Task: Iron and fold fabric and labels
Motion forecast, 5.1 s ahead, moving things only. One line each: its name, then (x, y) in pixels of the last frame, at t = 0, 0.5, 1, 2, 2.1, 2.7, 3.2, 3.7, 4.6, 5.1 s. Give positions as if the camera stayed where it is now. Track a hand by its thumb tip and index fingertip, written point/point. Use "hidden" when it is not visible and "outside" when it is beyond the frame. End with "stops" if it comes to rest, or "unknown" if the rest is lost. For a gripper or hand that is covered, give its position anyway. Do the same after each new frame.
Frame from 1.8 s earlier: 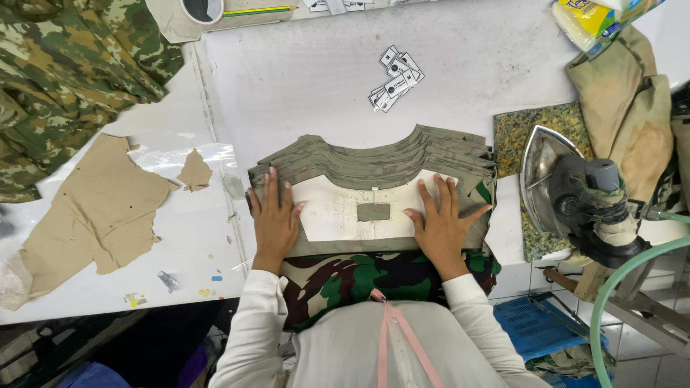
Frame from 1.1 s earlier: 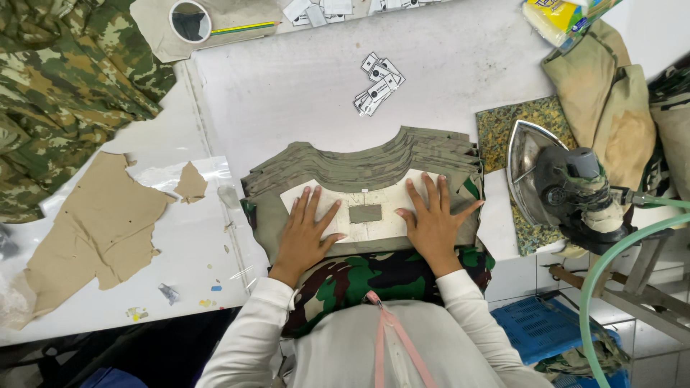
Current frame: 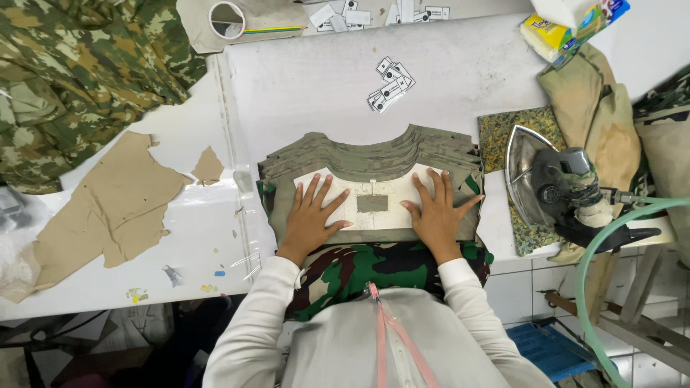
cream cardboard neckline template: (354, 204) (354, 204) (354, 204) (354, 204) (354, 204) (354, 204) (354, 204) (354, 204) (354, 204) (332, 204)
steam iron with green hose: (561, 190) (561, 190) (561, 190) (561, 190) (561, 190) (561, 190) (561, 190) (561, 190) (412, 202) (384, 199)
small white printed label: hidden hidden hidden (451, 97) (452, 98) (377, 202) (367, 202) stops
left hand: (350, 225)/(349, 192) (349, 224)/(346, 190) (347, 222)/(348, 188) (347, 223)/(345, 190) (348, 223)/(346, 190) (349, 224)/(354, 194) (348, 223)/(358, 198) (350, 224)/(358, 200) (350, 224)/(360, 201) (321, 193)/(304, 173)
right hand: (405, 202)/(414, 178) (410, 178)/(414, 156) (399, 90)/(401, 84) (454, 104)/(462, 86) (455, 104)/(467, 91) (381, 197)/(382, 190) (376, 199)/(383, 197) (399, 187)/(409, 176) (415, 212)/(411, 180) (370, 200)/(383, 179)

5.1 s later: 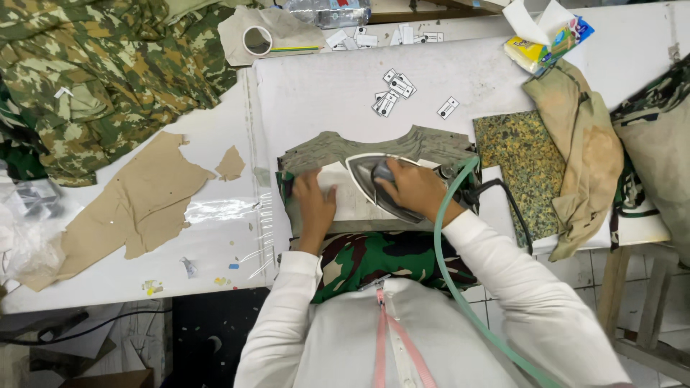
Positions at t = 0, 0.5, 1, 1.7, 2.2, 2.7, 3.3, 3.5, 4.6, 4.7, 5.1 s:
cream cardboard neckline template: (345, 194) (314, 179) (289, 135) stops
steam iron with green hose: (392, 185) (425, 202) (451, 182) (556, 176) stops
camouflage fabric shirt panel: (377, 257) (377, 257) (377, 257) (380, 258) (383, 261) (389, 257) (379, 257) (386, 257) (387, 191) stops
left hand: (334, 187)/(320, 168) (282, 200)/(245, 185) (266, 160)/(242, 163) (327, 300)/(339, 292) (336, 291)/(329, 291) (326, 262)/(331, 265) (326, 271)/(333, 278) (327, 282)/(334, 284) (401, 212)/(405, 185) (378, 197)/(382, 176) (317, 178)/(309, 156)
right hand: (380, 184)/(391, 167) (423, 203)/(436, 185) (440, 165)/(458, 159) (436, 278)/(442, 270) (460, 276)/(458, 279) (342, 262)/(347, 257) (391, 258)/(384, 248) (438, 253)/(432, 250) (405, 182)/(399, 165) (405, 192)/(401, 169) (350, 254)/(349, 231)

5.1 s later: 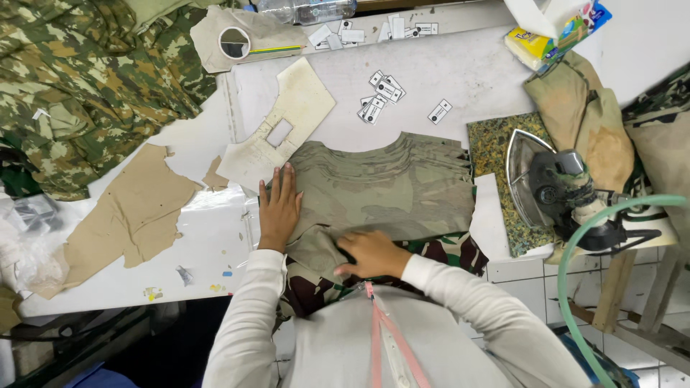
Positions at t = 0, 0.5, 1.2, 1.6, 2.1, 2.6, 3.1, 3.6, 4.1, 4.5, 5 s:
cream cardboard neckline template: (270, 145) (267, 139) (341, 208) (343, 207) stops
left hand: (303, 192)/(294, 169) (237, 166)/(201, 182) (299, 199)/(289, 190) (336, 221)/(335, 194) stops
right hand: (336, 272)/(337, 246) (307, 325)/(287, 324) (471, 187)/(480, 168) (400, 208)/(402, 184) (399, 207)/(407, 183) stops

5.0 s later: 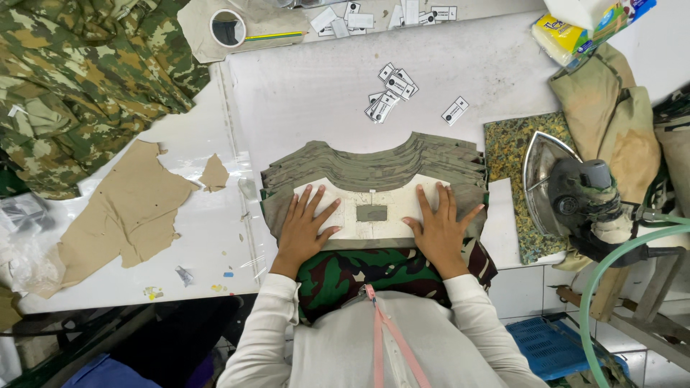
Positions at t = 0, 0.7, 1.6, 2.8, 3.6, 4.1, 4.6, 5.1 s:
steam iron with green hose: (579, 196) (579, 196) (579, 196) (579, 196) (579, 196) (572, 194) (497, 192) (407, 213)
small white printed label: hidden hidden (384, 111) (373, 220) (372, 217) (374, 220) (373, 219) (363, 217)
left hand: (341, 229)/(341, 201) (340, 229)/(341, 201) (341, 230)/(349, 205) (342, 232)/(358, 214) stops
right hand: (407, 215)/(419, 187) (406, 216)/(419, 189) (375, 126)/(402, 113) (380, 213)/(389, 206) (378, 212)/(391, 204) (527, 178)/(578, 153) (505, 193)/(525, 167) (391, 226)/(403, 202)

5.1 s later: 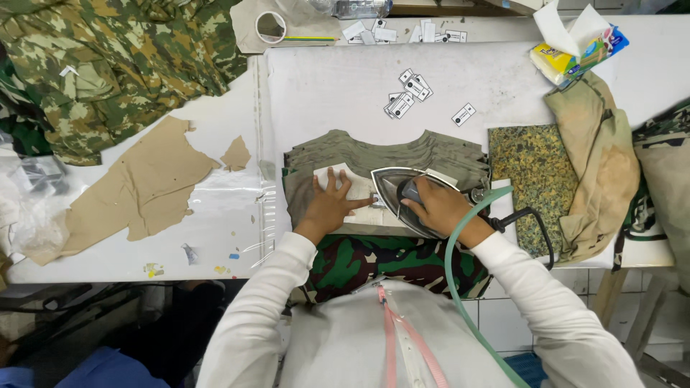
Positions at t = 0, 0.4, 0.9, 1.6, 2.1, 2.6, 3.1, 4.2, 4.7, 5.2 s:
cream cardboard neckline template: (361, 192) (351, 200) (343, 195) (309, 141) (309, 141) (309, 141) (309, 141) (296, 135) (369, 193) (367, 196)
steam iron with green hose: (418, 200) (390, 184) (445, 210) (534, 193) (562, 195) stops
camouflage fabric shirt panel: (384, 260) (384, 260) (384, 260) (384, 260) (382, 260) (384, 257) (392, 207) (383, 202) stops
left hand: (355, 214)/(371, 198) (339, 191)/(316, 171) (306, 196)/(267, 170) (336, 251)/(336, 232) (317, 298)/(323, 296) (315, 275)/(313, 276) (337, 179)/(333, 173) (264, 138)/(235, 136) (332, 177)/(326, 170) (356, 194)/(356, 172)
right hand: (407, 203)/(417, 185) (372, 172)/(387, 162) (443, 206)/(460, 196) (520, 168)/(542, 165) (450, 291)/(454, 267) (469, 254)/(462, 258) (457, 192)/(461, 182) (435, 177)/(450, 153) (480, 188)/(488, 170) (422, 202)/(425, 179)

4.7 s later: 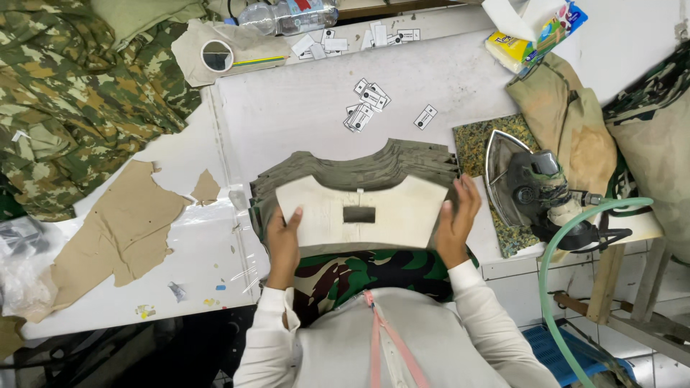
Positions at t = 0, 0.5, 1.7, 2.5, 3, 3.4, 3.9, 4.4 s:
left hand: (299, 206)/(294, 197) (328, 216)/(326, 193) (305, 204)/(291, 182) (337, 237)/(332, 205) stops
right hand: (448, 200)/(454, 180) (397, 214)/(397, 190) (392, 215)/(399, 188) (395, 218)/(401, 192) stops

